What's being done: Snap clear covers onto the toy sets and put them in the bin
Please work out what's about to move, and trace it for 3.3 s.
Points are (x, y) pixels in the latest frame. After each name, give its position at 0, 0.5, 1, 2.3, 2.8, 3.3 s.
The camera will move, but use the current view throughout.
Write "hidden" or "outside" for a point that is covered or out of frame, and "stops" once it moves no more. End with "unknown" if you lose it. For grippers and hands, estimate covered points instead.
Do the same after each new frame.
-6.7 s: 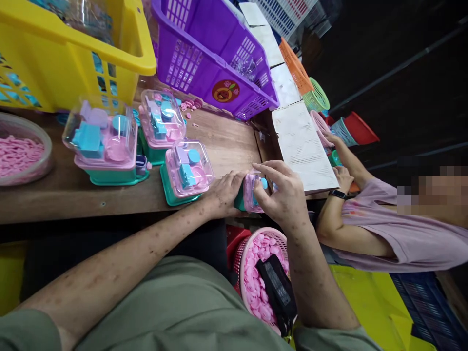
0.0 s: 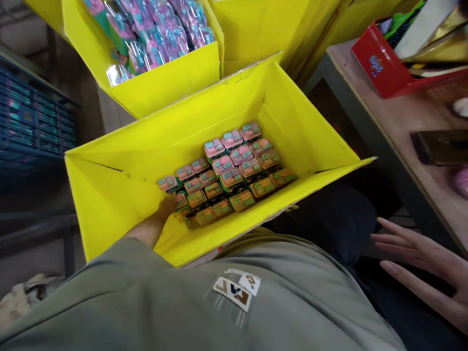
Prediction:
teal and pink toy set: hidden (177, 199) (179, 200) hidden hidden (386, 200)

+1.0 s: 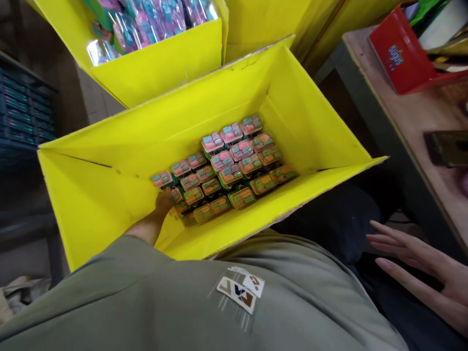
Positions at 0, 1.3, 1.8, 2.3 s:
teal and pink toy set: (174, 197) hidden hidden (444, 217)

